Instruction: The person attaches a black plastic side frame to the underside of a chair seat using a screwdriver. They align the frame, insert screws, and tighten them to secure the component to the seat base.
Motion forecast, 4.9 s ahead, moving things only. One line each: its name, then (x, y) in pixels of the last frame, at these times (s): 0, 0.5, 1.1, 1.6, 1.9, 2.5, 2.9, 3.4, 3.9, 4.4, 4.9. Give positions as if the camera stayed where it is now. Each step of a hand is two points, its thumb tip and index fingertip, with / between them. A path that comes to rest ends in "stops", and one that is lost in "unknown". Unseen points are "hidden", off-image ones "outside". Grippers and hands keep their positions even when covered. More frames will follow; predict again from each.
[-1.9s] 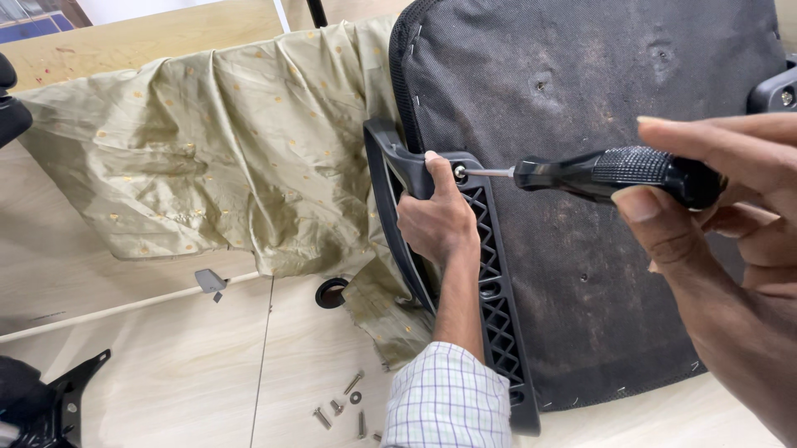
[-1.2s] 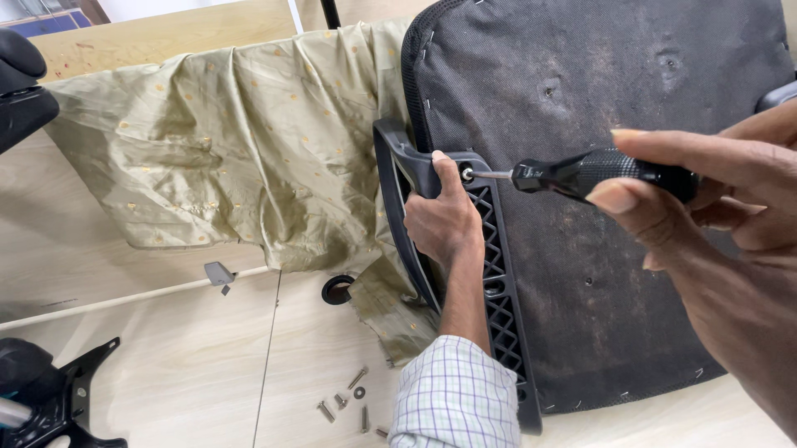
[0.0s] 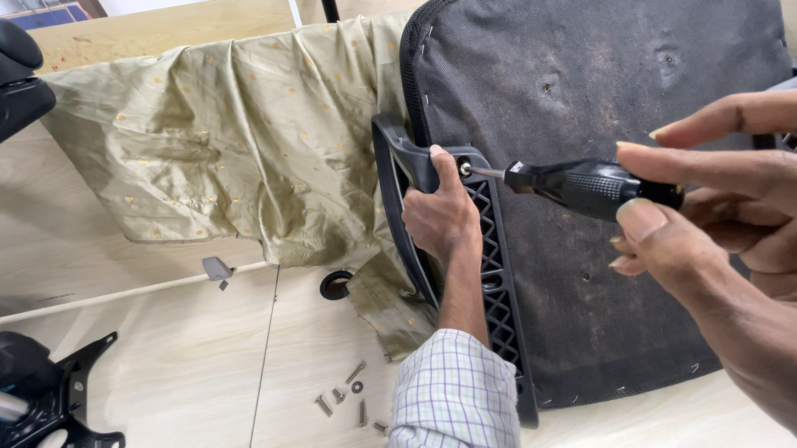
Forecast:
black-handled screwdriver: (575, 187) (591, 172) (587, 183) (588, 177) (578, 181) (576, 180) (582, 183) (576, 190) (560, 194) (569, 176) (595, 195)
silver screw: (466, 168) (467, 168) (468, 169) (468, 170) (467, 169) (466, 169) (466, 170) (458, 173) (444, 170) (455, 166) (478, 178)
left hand: (439, 146)/(453, 191) (439, 145)/(455, 189) (439, 144)/(456, 191) (439, 144)/(457, 190) (439, 144)/(458, 190) (437, 145)/(452, 189) (437, 144)/(452, 189) (436, 143)/(447, 192) (438, 144)/(445, 190) (436, 146)/(446, 193) (431, 146)/(437, 199)
right hand: (630, 207)/(641, 165) (659, 170)/(671, 136) (629, 198)/(650, 142) (630, 203)/(647, 155) (622, 216)/(634, 147) (625, 221)/(627, 154) (623, 211)/(638, 149) (618, 201)/(632, 160) (620, 231)/(609, 177) (622, 202)/(606, 143) (629, 221)/(654, 176)

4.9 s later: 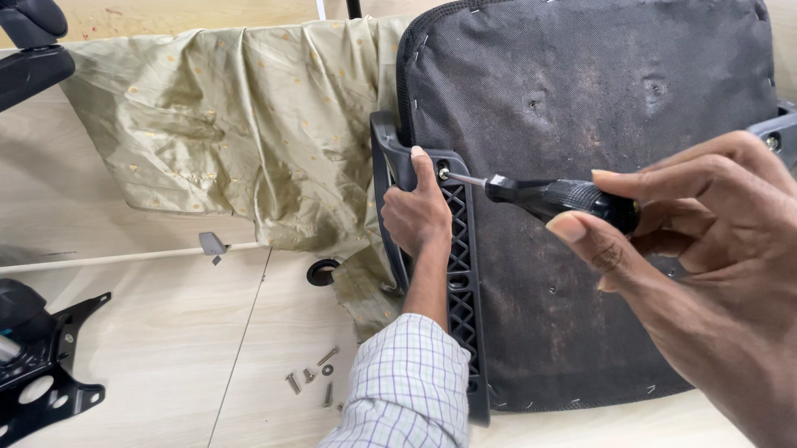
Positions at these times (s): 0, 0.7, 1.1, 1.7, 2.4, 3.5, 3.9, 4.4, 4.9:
black-handled screwdriver: (548, 199) (533, 197) (548, 191) (546, 195) (546, 181) (525, 189) (533, 180) stops
right hand: (574, 225)/(602, 187) (562, 236)/(574, 178) (568, 201)/(592, 170) (574, 212)/(579, 188) (546, 209)/(562, 166) (534, 191)/(575, 166) (538, 190)/(589, 148) (528, 188)/(581, 149) (536, 189)/(597, 142)

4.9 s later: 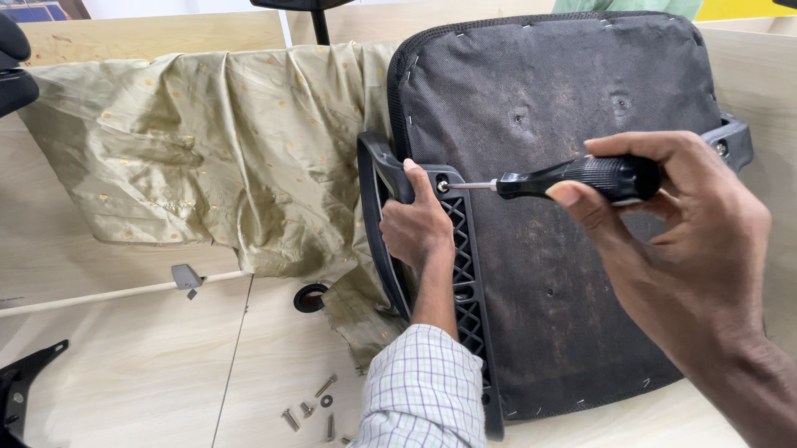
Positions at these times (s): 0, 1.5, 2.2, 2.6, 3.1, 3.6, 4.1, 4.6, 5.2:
black-handled screwdriver: (558, 180) (534, 431) (527, 447) outside outside outside outside outside outside
long silver screw: (290, 419) (290, 419) (290, 419) (290, 419) (294, 420) (472, 438) outside (511, 416) (517, 400)
left hand: (412, 157)/(430, 207) (388, 188)/(398, 207) (322, 446)/(303, 440) (306, 436)/(285, 447) (303, 423)/(295, 439) (465, 441)/(457, 436) (479, 446)/(483, 447) (500, 387)/(426, 367) (484, 336)/(438, 331)
right hand: (563, 193)/(612, 148) (482, 393)/(536, 401) (480, 396)/(534, 403) (483, 395)/(530, 407) (512, 376)/(530, 407) (496, 403)/(498, 413) (508, 434)/(507, 447) (529, 417)/(526, 425) (529, 407)/(532, 417)

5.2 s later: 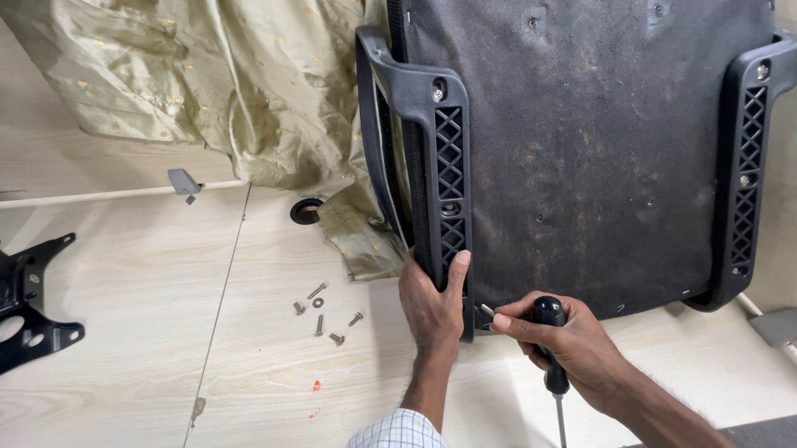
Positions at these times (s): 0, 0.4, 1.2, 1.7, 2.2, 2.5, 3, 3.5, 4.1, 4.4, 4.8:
black-handled screwdriver: (553, 361) (553, 353) (587, 364) (627, 326) (644, 328) (630, 319) (710, 391) (713, 397) (722, 410) (724, 394) (757, 428)
black plastic lattice armrest frame: (437, 202) (440, 202) (452, 207) (476, 227) (489, 234) (484, 234) (480, 240) (492, 239) (497, 241) (502, 245) (509, 242)
black fabric chair seat: (593, 124) (599, 122) (624, 157) (654, 158) (672, 171) (662, 175) (654, 173) (665, 177) (660, 179) (656, 182) (673, 181)
long silver screw: (488, 311) (488, 308) (515, 312) (543, 291) (553, 314) (594, 312) (675, 308) (633, 340) (623, 351) (622, 331) (637, 406)
left hand: (467, 254)/(423, 249) (464, 250)/(443, 260) (475, 236)/(463, 270) (487, 238)/(482, 292) (488, 236)/(479, 292) (482, 235)/(481, 294) (495, 231)/(467, 280) (529, 272)/(490, 279) (524, 276)/(480, 282) (534, 273)/(482, 289) (530, 258)/(502, 281)
right hand: (502, 322)/(503, 330) (503, 317)/(503, 326) (532, 319)/(529, 323) (567, 283)/(560, 289) (561, 323)/(571, 316) (574, 336)/(581, 325) (651, 343)/(670, 330) (634, 380)/(638, 357) (641, 392)/(647, 378) (636, 365)/(638, 350) (664, 423)/(665, 406)

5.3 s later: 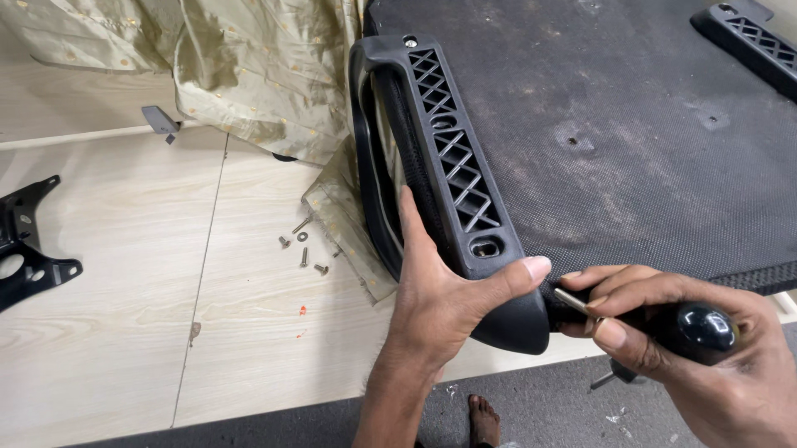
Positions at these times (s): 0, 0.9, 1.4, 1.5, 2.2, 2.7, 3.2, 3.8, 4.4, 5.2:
black-handled screwdriver: (673, 342) (674, 349) (674, 343) (676, 342) (703, 337) (643, 286) (613, 269) (607, 256) (585, 260) (598, 254)
black plastic lattice armrest frame: (440, 172) (429, 180) (443, 187) (444, 188) (443, 184) (439, 185) (439, 181) (440, 185) (423, 184) (427, 175)
long silver screw: (573, 302) (572, 311) (576, 295) (578, 292) (580, 282) (521, 246) (495, 262) (490, 262) (468, 260) (473, 249)
left hand: (533, 268)/(440, 183) (513, 272)/(427, 186) (551, 298)/(419, 207) (557, 301)/(417, 209) (527, 262)/(415, 203) (473, 240)/(411, 199) (464, 229)/(413, 202) (465, 235)/(406, 202) (443, 228)/(392, 199) (444, 217)/(397, 222)
right hand: (610, 330)/(602, 324) (600, 327)/(599, 323) (605, 316)/(598, 312) (606, 313)/(600, 308) (620, 296)/(610, 284) (557, 239)/(548, 239) (515, 250)/(521, 252) (500, 253)/(508, 247) (478, 255)/(482, 241) (484, 241)/(484, 233)

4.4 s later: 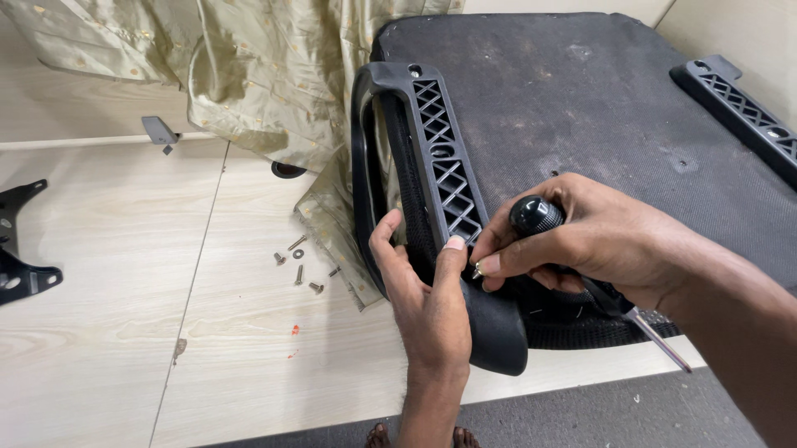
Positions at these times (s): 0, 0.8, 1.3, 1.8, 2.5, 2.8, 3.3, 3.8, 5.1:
black-handled screwdriver: (585, 274) (597, 268) (589, 264) (617, 258) (596, 267) (560, 245) (544, 245) (525, 249) (542, 247)
long silver screw: (477, 271) (482, 262) (480, 264) (498, 257) (485, 265) (480, 262) (480, 255) hidden (477, 252)
left hand: (454, 242)/(404, 215) (454, 232)/(405, 238) (465, 201)/(451, 226) (468, 213)/(437, 214) (471, 209)/(435, 214) (470, 201)/(422, 213) (467, 196)/(435, 212) (466, 198)/(435, 219) (463, 184)/(421, 221)
right hand: (487, 266)/(489, 255) (493, 254)/(491, 248) (495, 266)/(501, 258) (509, 262)/(533, 254) (492, 260)/(503, 254) (492, 263)/(496, 251) (490, 283)/(510, 257) (479, 276)/(482, 258) (476, 276)/(483, 254)

